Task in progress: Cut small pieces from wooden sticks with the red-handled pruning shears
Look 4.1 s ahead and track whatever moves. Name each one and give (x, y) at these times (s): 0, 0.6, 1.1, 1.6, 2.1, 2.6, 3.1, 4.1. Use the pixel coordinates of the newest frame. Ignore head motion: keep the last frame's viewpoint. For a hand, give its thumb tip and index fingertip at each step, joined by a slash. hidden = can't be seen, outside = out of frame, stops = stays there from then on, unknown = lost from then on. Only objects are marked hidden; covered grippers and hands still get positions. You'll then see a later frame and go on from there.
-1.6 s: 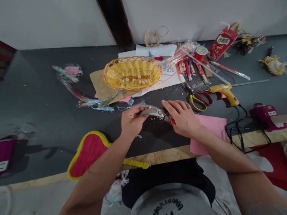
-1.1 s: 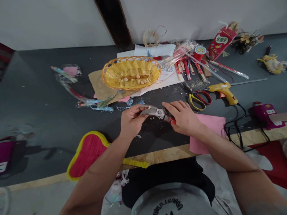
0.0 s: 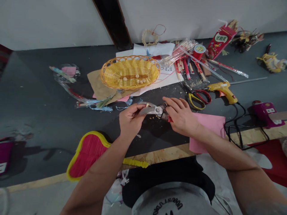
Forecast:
right hand: (169, 116)/(163, 111) (170, 116)/(163, 111) (170, 116)/(163, 112) (163, 120)/(165, 116) (168, 116)/(164, 115) stops

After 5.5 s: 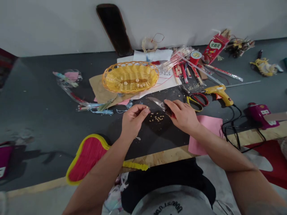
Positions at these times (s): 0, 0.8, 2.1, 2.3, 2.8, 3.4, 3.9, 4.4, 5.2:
red-handled pruning shears: (166, 108) (172, 106) stops
short wooden stick: (148, 108) (146, 107) (146, 107) (146, 107) (147, 107) (148, 109) (151, 112) (154, 112) (146, 106)
yellow woven basket: (130, 78) (129, 78) (114, 81) stops
clear plastic packet of sticks: (176, 59) (176, 59) (176, 59) (178, 55) (177, 47) (179, 57) stops
left hand: (150, 109)/(149, 109) (148, 107)/(146, 108) (148, 108)/(148, 109) (148, 108)/(148, 109) (149, 109)/(148, 110) (150, 110)/(148, 110) (152, 113)/(151, 113) (154, 114)/(154, 113) (146, 107)/(145, 107)
right hand: (169, 112)/(163, 101) (163, 91)/(156, 79) (156, 83)/(149, 81) (164, 79)/(159, 81) (172, 61)/(166, 53) (160, 93)/(157, 93) (154, 112)/(156, 113) (156, 113)/(156, 116) (181, 119)/(176, 121)

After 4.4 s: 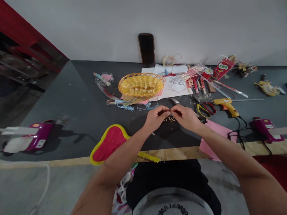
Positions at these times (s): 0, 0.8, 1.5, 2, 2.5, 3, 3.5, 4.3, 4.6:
red-handled pruning shears: (175, 102) (175, 102) (183, 109) (184, 106) (198, 95) (195, 95) (189, 100) (181, 107) (176, 110)
short wooden stick: (170, 111) (164, 106) (166, 111) (164, 110) (166, 114) (166, 113) (166, 108) (161, 103) (161, 103)
left hand: (170, 112)/(170, 112) (164, 107)/(162, 107) (166, 111)/(165, 112) (160, 110)/(164, 111) (163, 113)/(166, 115) (166, 113)/(166, 115) (168, 108)/(164, 107) (163, 104)/(160, 102) (164, 104)/(160, 103)
right hand: (172, 112)/(172, 115) (192, 120)/(187, 122) (183, 116)/(187, 112) (186, 109)/(188, 110) (194, 101)/(194, 100) (190, 104)/(191, 100) (190, 110)/(185, 104) (185, 116)/(179, 111) (184, 117)/(178, 114)

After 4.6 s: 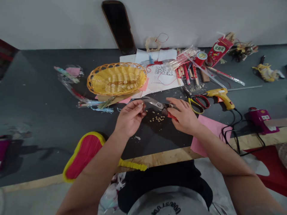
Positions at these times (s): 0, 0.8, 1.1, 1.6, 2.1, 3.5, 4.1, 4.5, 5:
red-handled pruning shears: (164, 109) (159, 113) (159, 113) (165, 108) (163, 112) (162, 116) stops
left hand: (145, 105)/(142, 104) (149, 108)/(144, 103) (150, 110)/(143, 107) (149, 108)/(145, 105) (144, 105)/(140, 106) (149, 108)/(145, 108) (148, 108)/(144, 106) (149, 109)/(145, 109) (151, 110)/(147, 109)
right hand: (174, 116)/(166, 113) (169, 119)/(161, 117) (170, 119)/(162, 117) (173, 116)/(165, 114) (173, 118)/(166, 115) (171, 121)/(161, 110) (171, 120)/(160, 106) (171, 120)/(159, 105) (170, 120)/(161, 110)

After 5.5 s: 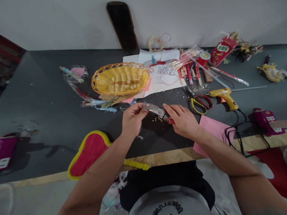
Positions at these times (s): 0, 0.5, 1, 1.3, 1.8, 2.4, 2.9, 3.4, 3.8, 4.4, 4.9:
red-handled pruning shears: (164, 115) (165, 117) (164, 114) (164, 114) (164, 114) (164, 116) (165, 117) (174, 104) (175, 102) stops
small cut wood piece: hidden hidden hidden hidden hidden hidden hidden (148, 148) (148, 148) (148, 149) (157, 112)
left hand: (151, 108)/(148, 107) (154, 112)/(149, 108) (152, 107)/(148, 106) (151, 108)/(147, 108) (152, 113)/(150, 110) (152, 115)/(150, 110) (153, 113)/(151, 112) (150, 105)/(148, 105) (152, 109)/(152, 107) (147, 146)/(146, 150) (152, 114)/(154, 113)
right hand: (173, 118)/(163, 105) (173, 121)/(162, 108) (173, 118)/(164, 108) (174, 117)/(168, 116) (172, 118)/(166, 113) (173, 121)/(164, 106) (172, 121)/(163, 112) (180, 109)/(174, 99) (177, 107)/(176, 101) stops

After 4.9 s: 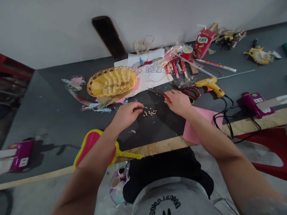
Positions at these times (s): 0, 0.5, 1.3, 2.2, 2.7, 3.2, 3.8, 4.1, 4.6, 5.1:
red-handled pruning shears: (163, 96) (164, 94) (157, 97) (159, 90) (158, 93) (154, 96) (155, 91) (170, 80) (154, 106) (153, 108)
short wooden stick: hidden hidden (134, 100) (146, 117) (141, 115) (148, 120) (141, 116) (136, 105) (131, 100) (132, 101)
left hand: (141, 110)/(144, 109) (143, 105)/(144, 106) (137, 100)/(136, 100) (148, 116)/(149, 121) (142, 115)/(144, 118) (149, 118)/(150, 122) (142, 114)/(144, 117) (137, 104)/(138, 105) (133, 100)/(131, 103) (136, 102)/(135, 102)
right hand: (166, 101)/(165, 96) (167, 97)/(168, 97) (161, 101)/(158, 101) (157, 98)/(159, 97) (157, 99)/(158, 99) (151, 108)/(156, 107) (158, 100)/(162, 101) (165, 97)/(166, 88) (161, 111)/(155, 110) (160, 113)/(153, 112)

